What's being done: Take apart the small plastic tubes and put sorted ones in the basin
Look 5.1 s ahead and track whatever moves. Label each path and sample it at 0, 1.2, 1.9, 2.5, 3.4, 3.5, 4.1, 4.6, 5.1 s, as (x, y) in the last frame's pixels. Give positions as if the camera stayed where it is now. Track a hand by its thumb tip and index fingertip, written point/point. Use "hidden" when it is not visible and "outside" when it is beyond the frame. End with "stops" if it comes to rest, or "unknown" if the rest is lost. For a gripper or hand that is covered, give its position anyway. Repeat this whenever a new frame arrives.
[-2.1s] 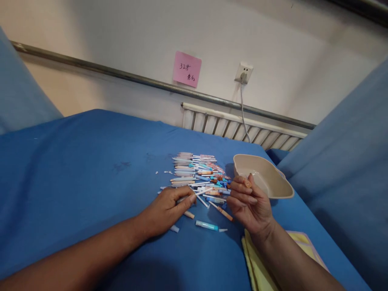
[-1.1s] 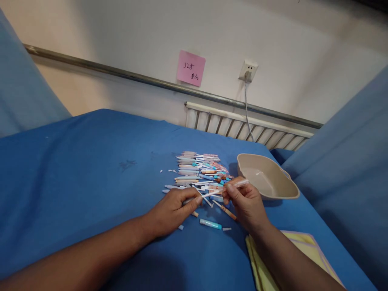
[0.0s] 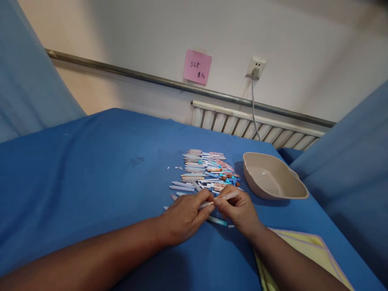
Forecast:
pale pink pen: (217, 200) (211, 201) (212, 197) (211, 190) (210, 195) (210, 196) (210, 198) stops
pink pen end tube: (229, 196) (220, 201) (226, 197) hidden hidden hidden hidden hidden hidden
left hand: (214, 207)/(212, 208) (210, 206)/(209, 207) (207, 201)/(207, 198) (204, 185)/(196, 193) (206, 193)/(201, 195) (206, 193)/(202, 195) (207, 196)/(203, 198) (208, 192)/(202, 195) (208, 198)/(206, 199)
right hand: (214, 199)/(220, 206) (219, 205)/(215, 204) (218, 202)/(222, 202) (223, 194)/(222, 198) (218, 198)/(221, 205) (217, 197)/(218, 208) (217, 202)/(221, 208) (215, 204)/(219, 198) (217, 197)/(220, 210)

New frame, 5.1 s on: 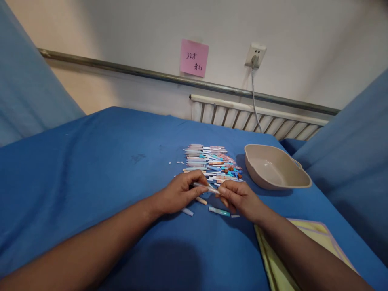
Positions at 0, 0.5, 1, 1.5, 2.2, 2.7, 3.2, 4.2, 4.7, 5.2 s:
pale pink pen: (212, 190) (212, 180) (213, 182) (213, 185) (212, 176) (213, 180) (215, 176) (261, 167) (271, 174) (271, 174)
left hand: (209, 190)/(207, 191) (205, 179)/(200, 178) (208, 181)/(202, 183) (209, 183)/(201, 186) (207, 183)/(201, 177) (207, 182)/(200, 180) (208, 186)/(205, 176) (202, 174)/(198, 174) (200, 170)/(196, 170) (194, 164)/(190, 163)
right hand: (218, 188)/(221, 201) (223, 185)/(224, 179) (223, 187)/(217, 183) (223, 189)/(220, 187) (226, 183)/(224, 180) (224, 184)/(222, 183) (223, 183)/(221, 182) (260, 168)/(264, 168) (280, 135)/(277, 137) (228, 173)/(226, 175)

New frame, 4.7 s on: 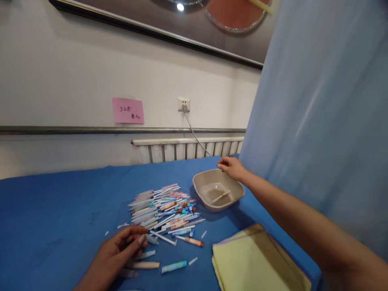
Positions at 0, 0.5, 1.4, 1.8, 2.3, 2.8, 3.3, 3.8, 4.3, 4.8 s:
lavender pen barrel: (127, 274) (127, 274) outside outside (124, 273) (129, 247) (126, 252) (133, 265) (122, 256) (116, 256)
thin white pen refill: (164, 238) (164, 238) (164, 238) (159, 246) (170, 232) (173, 230) (162, 258) (173, 239) (161, 240) (160, 245)
left hand: (147, 236)/(147, 235) (140, 231)/(138, 230) outside outside (144, 271)/(143, 270) (147, 244)/(147, 246) (144, 248)/(147, 245) (162, 257)/(165, 247) (154, 245)/(154, 248) (153, 245)/(151, 245)
right hand: (218, 166)/(217, 167) (178, 225)/(177, 227) (183, 246)/(181, 247) (176, 246)/(172, 245) (184, 238)/(178, 233) (179, 234)/(174, 236) (169, 255)/(170, 251) (165, 242)/(173, 249) (170, 239)/(172, 254) (176, 244)/(174, 252)

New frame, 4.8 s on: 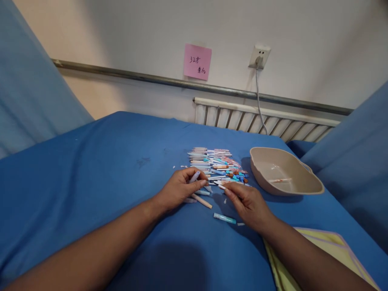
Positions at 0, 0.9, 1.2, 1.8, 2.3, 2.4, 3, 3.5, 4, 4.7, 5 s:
lavender pen barrel: (195, 177) (196, 180) (196, 180) (197, 180) (200, 185) (200, 185) (197, 183) (200, 182) (206, 188) (222, 211) (220, 213)
thin white pen refill: (222, 188) (221, 189) (222, 189) (221, 190) (219, 194) (219, 194) (223, 188) (222, 188) (218, 192) (231, 210) (229, 213)
left hand: (209, 184)/(206, 183) (210, 185)/(207, 187) (210, 184)/(207, 186) (210, 186)/(207, 187) (213, 192)/(211, 194) (214, 192)/(210, 194) (203, 174)/(211, 178) (206, 186)/(211, 181) (207, 191)/(213, 187) (224, 218)/(235, 217) (225, 221)/(233, 223)
right hand: (227, 193)/(223, 198) (226, 195)/(220, 195) (226, 194)/(220, 195) (225, 195)/(220, 196) (224, 201)/(214, 191) (224, 202)/(212, 189) (228, 193)/(217, 185) (227, 192)/(218, 187) (226, 198)/(214, 192) (234, 189)/(218, 186) (232, 190)/(213, 187)

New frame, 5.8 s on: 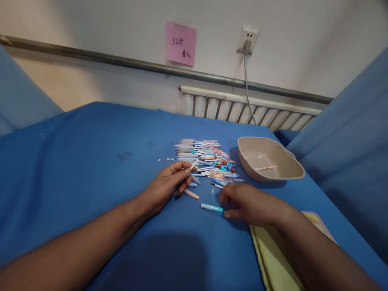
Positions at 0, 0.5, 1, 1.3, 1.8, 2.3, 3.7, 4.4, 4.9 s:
lavender pen barrel: (187, 172) (188, 172) (187, 169) (187, 169) (190, 172) (190, 175) (191, 177) (194, 189) (190, 181)
thin white pen refill: (193, 165) (195, 167) (194, 163) (193, 164) (196, 167) (197, 170) (198, 172) (206, 187) (201, 178)
orange patterned pen tube: hidden hidden hidden hidden (227, 187) (225, 191) (228, 170) (222, 174) (228, 169)
left hand: (194, 170)/(195, 171) (195, 172)/(196, 174) (194, 169)/(193, 170) (194, 169)/(193, 170) (196, 172)/(196, 173) (197, 174)/(197, 174) (198, 176)/(199, 177) (202, 189)/(208, 193) (197, 182)/(203, 181)
right hand: (229, 216)/(224, 206) (231, 199)/(226, 201) (210, 209)/(211, 200) (210, 198)/(211, 191) (234, 186)/(233, 189) (227, 193)/(225, 191) (225, 170)/(225, 171) (220, 174)/(219, 175) (230, 165)/(229, 169)

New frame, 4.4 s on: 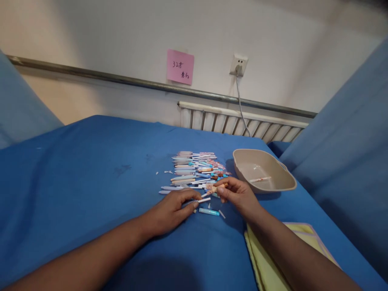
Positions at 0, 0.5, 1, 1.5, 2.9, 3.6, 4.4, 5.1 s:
lavender pen barrel: (193, 203) (189, 195) (189, 196) (187, 196) (191, 203) (197, 208) (196, 210) (196, 212)
thin white pen refill: (204, 200) (199, 192) (200, 192) (199, 191) hidden hidden hidden hidden
orange patterned pen tube: (219, 188) (225, 182) (212, 198) (211, 198) hidden hidden hidden hidden
teal pen tube: (209, 212) (209, 212) (209, 212) (209, 212) (211, 199) (207, 207) (212, 207) (212, 211)
left hand: (200, 203)/(206, 207) (195, 196)/(201, 194) (196, 197)/(199, 202) (196, 196)/(199, 200) (198, 206)/(204, 203) (201, 214)/(207, 202) (202, 216)/(207, 198) (201, 218)/(208, 200)
right hand: (218, 188)/(216, 188) (226, 178)/(226, 182) (214, 200)/(215, 201) (217, 204)/(218, 204) (212, 202)/(209, 201) (210, 204)/(212, 216) (208, 212)/(206, 212) (204, 214)/(207, 214)

